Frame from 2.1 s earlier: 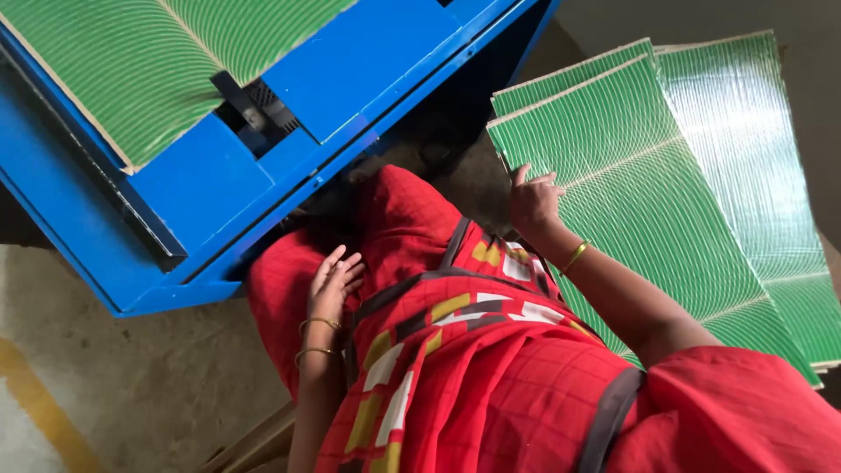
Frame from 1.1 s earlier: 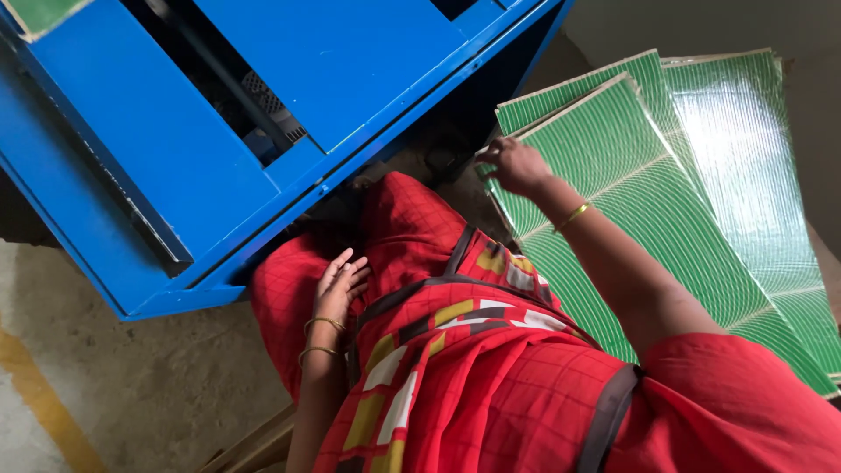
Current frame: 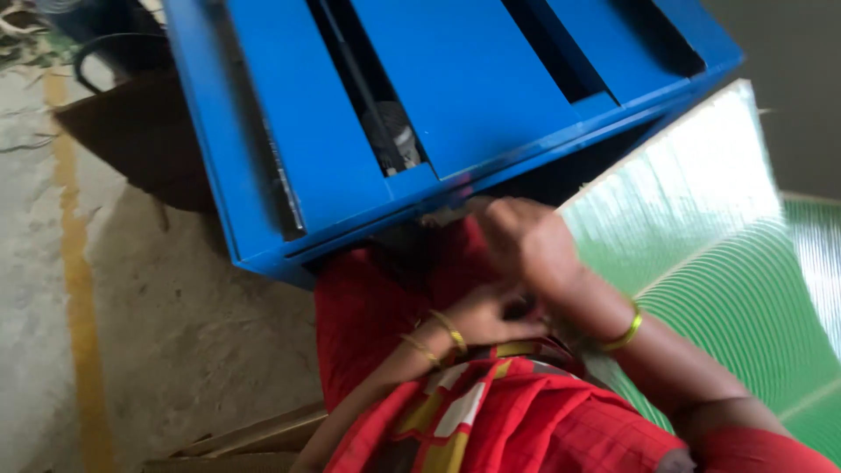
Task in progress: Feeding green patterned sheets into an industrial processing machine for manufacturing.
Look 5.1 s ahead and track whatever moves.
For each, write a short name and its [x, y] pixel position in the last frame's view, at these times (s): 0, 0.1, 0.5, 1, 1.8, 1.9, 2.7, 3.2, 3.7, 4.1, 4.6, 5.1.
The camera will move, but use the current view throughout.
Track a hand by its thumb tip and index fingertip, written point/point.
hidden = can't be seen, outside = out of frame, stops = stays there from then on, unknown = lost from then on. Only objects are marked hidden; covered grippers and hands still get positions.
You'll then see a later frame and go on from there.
green leaf-patterned sheet: [696, 302] [657, 276] [546, 208] [409, 108] [442, 20] [437, 27] [388, 47] stops
green leaf-patterned sheet: hidden hidden hidden [684, 312] [684, 312] [684, 312] [684, 312] [684, 312] [673, 318] [688, 313] [631, 190] [448, 294]
left hand: [541, 334]/[550, 283] [549, 325]/[565, 292] [463, 275]/[468, 248] [393, 258]/[400, 229] [418, 292]/[422, 279] [419, 293]/[423, 281] [422, 287]/[427, 276] [426, 286]/[431, 275] [430, 285]/[436, 274] [431, 283]/[437, 273] [441, 258]/[467, 224] [435, 271]/[453, 240]
right hand: [484, 224]/[478, 211] [437, 245]/[431, 227] [448, 354]/[430, 253] [545, 194]/[520, 167] [477, 71]/[445, 56] [481, 95]/[441, 71] [555, 268]/[582, 224] [571, 284]/[616, 247] [593, 283]/[609, 257] [620, 264]/[626, 265] [649, 192]/[618, 163] [545, 303]/[509, 267]

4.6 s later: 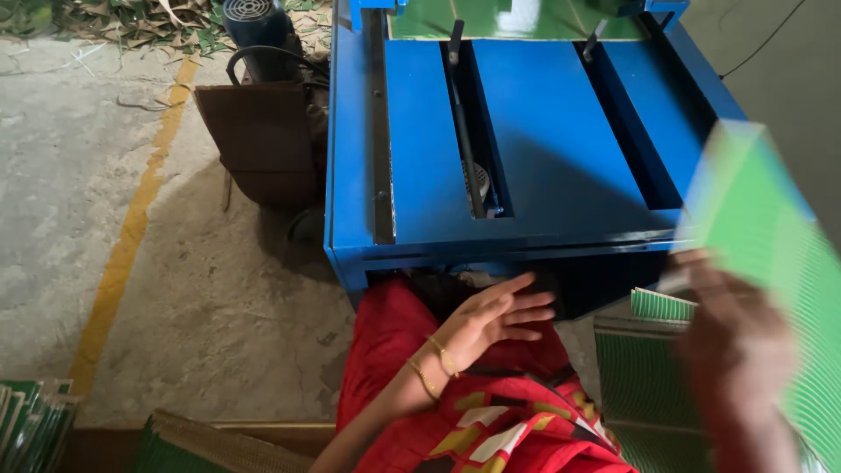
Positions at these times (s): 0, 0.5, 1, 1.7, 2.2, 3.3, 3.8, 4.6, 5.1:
green leaf-patterned sheet: [775, 263] [650, 289] [613, 232] [604, 92] [562, 77] [550, 128] stops
green leaf-patterned sheet: [650, 407] [650, 407] [650, 407] [650, 407] [650, 407] [650, 407] [724, 435] [824, 296] [669, 301]
left hand: [507, 294]/[532, 273] [504, 303]/[526, 281] [455, 287]/[474, 264] [467, 333]/[471, 321] [462, 330]/[469, 323] [455, 328]/[460, 317] [456, 325]/[460, 318] [468, 325]/[476, 309] [504, 296]/[526, 290]
right hand: [714, 292]/[692, 258] [600, 362]/[577, 319] [743, 330]/[722, 275] [742, 167]/[734, 140] [595, 114]/[574, 90] [574, 377]/[631, 341] [627, 388]/[672, 357] [814, 341]/[813, 319] [534, 359]/[514, 334]

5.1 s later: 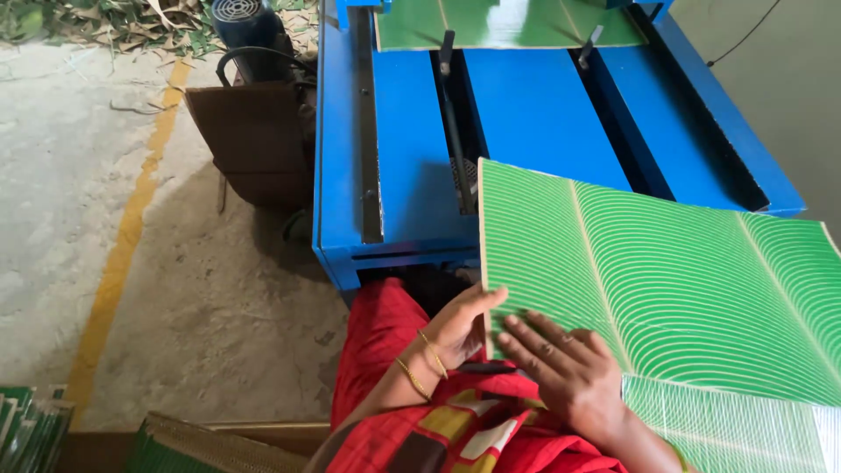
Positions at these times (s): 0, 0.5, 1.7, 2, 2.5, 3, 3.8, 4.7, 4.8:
green leaf-patterned sheet: [657, 282] [632, 228] [604, 127] [573, 103] [540, 60] [554, 113] [526, 88] stops
green leaf-patterned sheet: [723, 434] [723, 434] [723, 434] [723, 434] [723, 434] [723, 434] [723, 434] outside [791, 286]
left hand: [497, 289]/[520, 282] [410, 291]/[432, 277] [427, 304]/[461, 306] [442, 320]/[449, 316] [446, 323]/[454, 319] [447, 319]/[453, 312] [437, 307]/[446, 300] [464, 316]/[493, 302] [466, 298]/[508, 278]
right hand: [529, 351]/[508, 327] [719, 358]/[680, 305] [711, 222]/[720, 208] [685, 160]/[676, 136] [582, 117]/[563, 92] [591, 204]/[566, 171] [608, 378]/[664, 350] [805, 272]/[807, 233] [693, 300]/[671, 256]

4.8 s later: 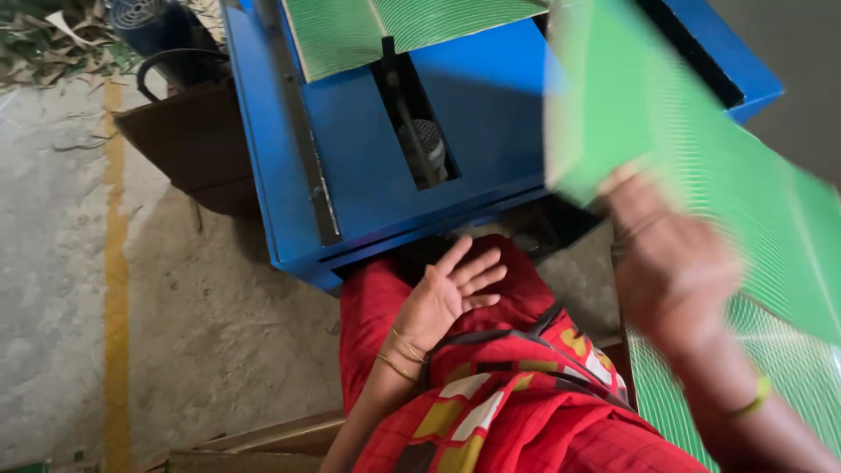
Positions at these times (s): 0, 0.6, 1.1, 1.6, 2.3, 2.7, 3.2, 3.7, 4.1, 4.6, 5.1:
green leaf-patterned sheet: [710, 184] [564, 209] [530, 160] [534, 150] [515, 121] [500, 35] [471, 59] [485, 87] stops
green leaf-patterned sheet: [749, 368] [749, 368] [749, 368] [749, 368] [749, 368] [749, 368] [749, 368] [749, 368] [749, 368] [750, 350] [788, 65]
left hand: [431, 266]/[473, 235] [346, 291]/[364, 264] [346, 288]/[358, 265] [395, 279]/[424, 268] [405, 276]/[442, 263] [446, 307]/[445, 291] [441, 303]/[443, 288] [425, 290]/[434, 276] [426, 291]/[431, 276] [437, 287]/[439, 272] [424, 270]/[450, 237]
right hand: [649, 217]/[615, 176] [573, 302]/[540, 241] [656, 199]/[646, 171] [659, 186]/[653, 160] [649, 156]/[625, 141] [645, 33]/[612, 4] [520, 102]/[487, 76] [602, 202]/[596, 168] [617, 319]/[657, 287] [645, 301]/[651, 303] [814, 207]/[787, 189]

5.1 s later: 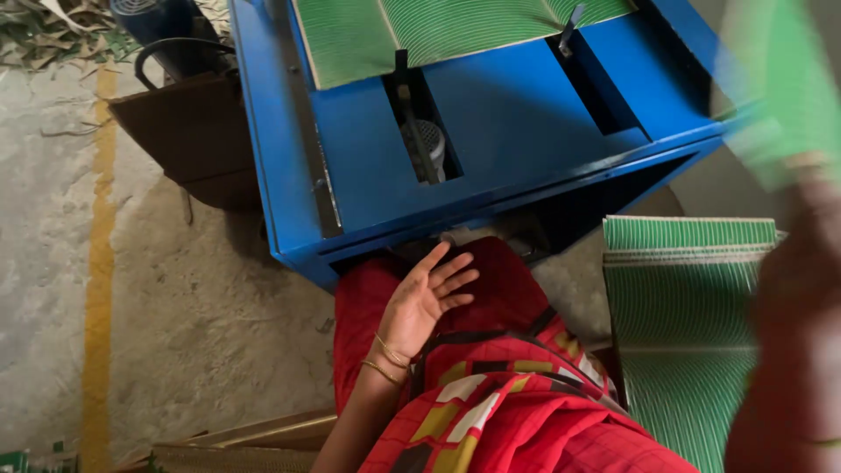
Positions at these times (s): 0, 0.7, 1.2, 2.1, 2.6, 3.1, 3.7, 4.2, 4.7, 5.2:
green leaf-patterned sheet: [788, 92] [541, 188] [515, 183] [477, 148] [494, 44] [475, 31] [469, 94] stops
green leaf-patterned sheet: [690, 361] [690, 361] [690, 361] [690, 361] [690, 361] [690, 361] [690, 361] [770, 401] hidden hidden
left hand: [417, 274]/[445, 242] [366, 310]/[380, 277] [376, 287]/[386, 262] [382, 299]/[396, 252] [454, 320]/[455, 278] [463, 335]/[462, 305] [449, 308]/[453, 283] [446, 308]/[448, 286] [462, 303]/[464, 282] [455, 286]/[482, 249]
right hand: [799, 228]/[774, 209] [667, 229]/[664, 205] [650, 219]/[663, 202] [670, 201]/[656, 164] [681, 66]/[664, 44] [541, 74]/[507, 51] [580, 291]/[608, 255] [646, 324]/[654, 323] unknown

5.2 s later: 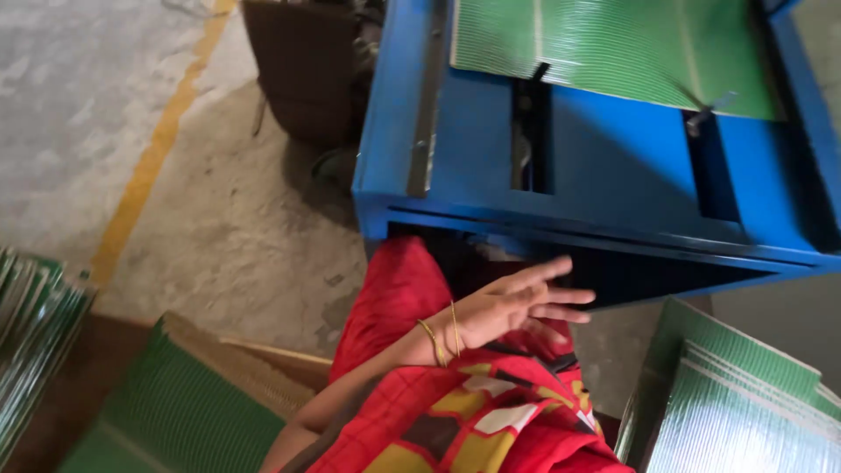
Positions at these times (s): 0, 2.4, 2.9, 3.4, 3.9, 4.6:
green leaf-patterned sheet: hidden hidden [706, 26] [643, 108] [640, 118] [640, 118]
left hand: [542, 293]/[575, 270] [388, 304]/[355, 277] [358, 332]/[351, 326] [356, 338]/[358, 334] [367, 328]/[362, 323] [483, 316]/[487, 307]

